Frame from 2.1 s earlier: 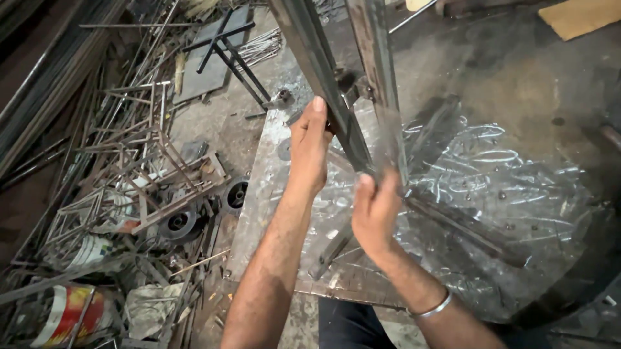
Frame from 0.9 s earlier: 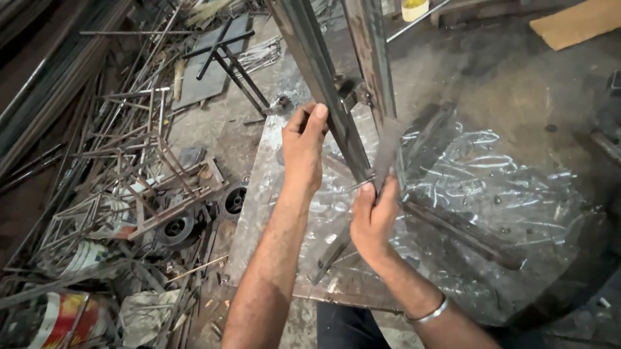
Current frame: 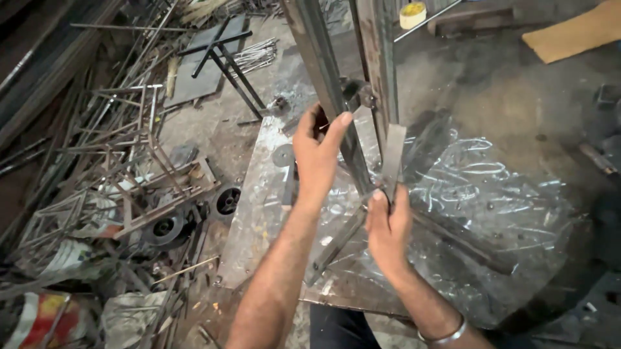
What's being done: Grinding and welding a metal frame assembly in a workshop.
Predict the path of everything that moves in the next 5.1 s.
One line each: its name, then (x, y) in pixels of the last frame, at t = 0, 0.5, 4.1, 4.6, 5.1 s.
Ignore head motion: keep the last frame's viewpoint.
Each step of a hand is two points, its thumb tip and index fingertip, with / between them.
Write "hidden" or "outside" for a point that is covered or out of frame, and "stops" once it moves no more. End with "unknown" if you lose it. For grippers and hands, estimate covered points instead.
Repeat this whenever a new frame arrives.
steel try square: (392, 170) (411, 195) hidden hidden (525, 81)
left hand: (345, 116)/(333, 100) (345, 112)/(324, 114) (318, 125)/(292, 127) (324, 123)/(304, 120) (341, 114)/(325, 116)
right hand: (378, 193)/(376, 189) (408, 219)/(408, 217) unknown

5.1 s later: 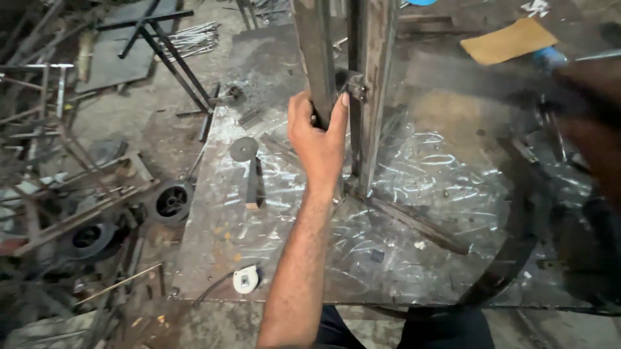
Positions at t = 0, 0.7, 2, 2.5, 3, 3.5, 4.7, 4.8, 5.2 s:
steel try square: (495, 80) (442, 164) (460, 161) (502, 187) (478, 209) (462, 224) stops
MIG welding torch: (541, 194) (541, 194) (541, 194) (541, 194) (541, 194) (541, 194) (508, 198) (469, 202) (404, 211)
left hand: (343, 95)/(323, 96) (353, 97)/(329, 104) (335, 130)/(330, 107) (326, 122)/(326, 111) (309, 106)/(291, 111) (294, 112)/(291, 113) (365, 228)/(348, 209) (401, 261)/(384, 229) (450, 321)/(406, 251)
right hand: (556, 143)/(558, 97) (452, 201)/(450, 190) (473, 187)/(483, 170) (511, 222)/(523, 212) (456, 222)/(461, 215) (590, 253)/outside (506, 232)/(496, 226) (474, 244)/(462, 238) (418, 235)/(406, 250)

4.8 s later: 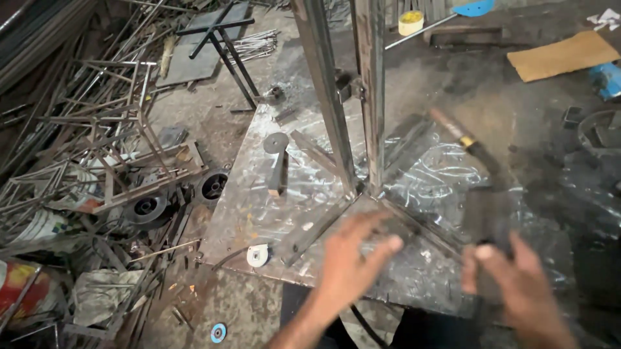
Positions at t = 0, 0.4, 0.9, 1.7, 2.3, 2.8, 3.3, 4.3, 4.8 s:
MIG welding torch: (488, 202) (412, 200) (408, 197) (403, 193) (405, 191) (411, 192) (407, 187) (418, 185) (454, 221)
left hand: (397, 243)/(386, 212) (437, 309)/(406, 236) (435, 305)/(402, 232) (432, 298)/(399, 227) (432, 296)/(400, 225) (432, 299)/(403, 228) (432, 296)/(401, 225) (435, 299)/(405, 226) outside/(433, 258)
right hand: (489, 247)/(480, 241) (424, 226)/(413, 241) (418, 220)/(407, 238) (415, 214)/(401, 224) (412, 213)/(394, 210) (421, 215)/(411, 215) (419, 210)/(403, 210) (427, 211)/(416, 214) (466, 267)/(445, 252)

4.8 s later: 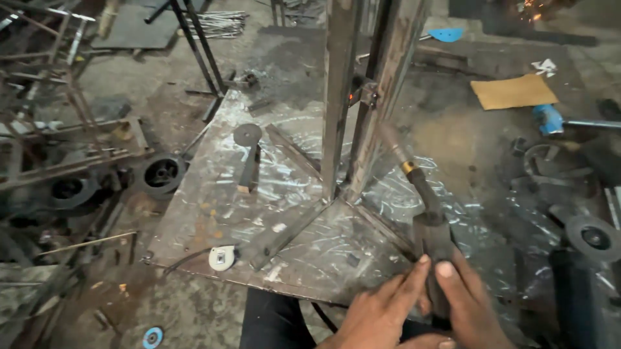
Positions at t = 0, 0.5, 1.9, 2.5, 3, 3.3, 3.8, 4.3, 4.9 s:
MIG welding torch: (431, 223) (394, 202) (396, 202) (400, 207) (393, 204) (394, 204) (392, 204) (412, 193) (417, 199)
left hand: (438, 340)/(415, 256) (406, 324)/(377, 239) (408, 320)/(380, 236) (409, 327)/(380, 242) (404, 321)/(377, 238) (403, 321)/(376, 237) (405, 319)/(376, 236) (395, 297)/(385, 233) (399, 297)/(394, 237)
right hand: (442, 265)/(420, 251) (393, 238)/(403, 226) (393, 232)/(394, 225) (397, 244)/(396, 235) (389, 235)/(400, 218) (388, 235)/(401, 219) (388, 236)/(399, 220) (407, 230)/(413, 225) (416, 234)/(420, 217)

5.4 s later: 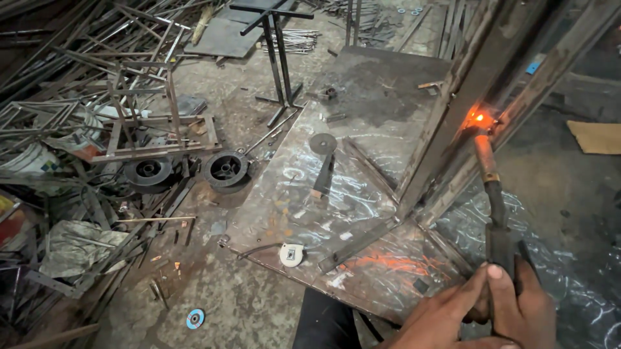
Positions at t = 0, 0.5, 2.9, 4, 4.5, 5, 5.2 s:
MIG welding torch: (500, 235) (501, 236) (482, 236) (477, 234) (483, 229) (488, 228) (493, 235)
left hand: (495, 341)/(482, 266) (507, 347)/(483, 267) (293, 141)/(284, 137) unknown
right hand: (497, 270)/(500, 263) (497, 271)/(499, 262) (484, 263)/(477, 264) (474, 262)/(471, 261) (479, 256)/(476, 248) (484, 263)/(479, 254) (490, 264)/(480, 254)

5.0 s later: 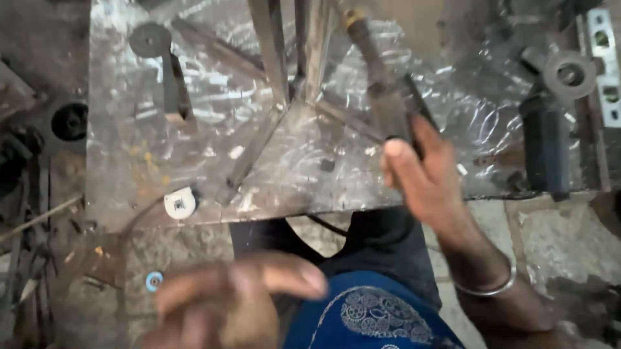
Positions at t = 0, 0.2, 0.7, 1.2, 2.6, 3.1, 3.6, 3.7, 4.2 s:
MIG welding torch: (386, 99) (392, 107) (375, 126) (364, 119) (360, 121) (357, 122) stops
left hand: (213, 319)/(201, 284) (204, 267)/(200, 234) (395, 235)/(360, 164) (388, 228)/(349, 159) (385, 232)/(345, 158) stops
right hand: (390, 145)/(385, 132) (395, 147)/(385, 134) (375, 163)/(385, 131) (365, 161)/(376, 130) (359, 162)/(370, 131) (357, 162)/(367, 130) stops

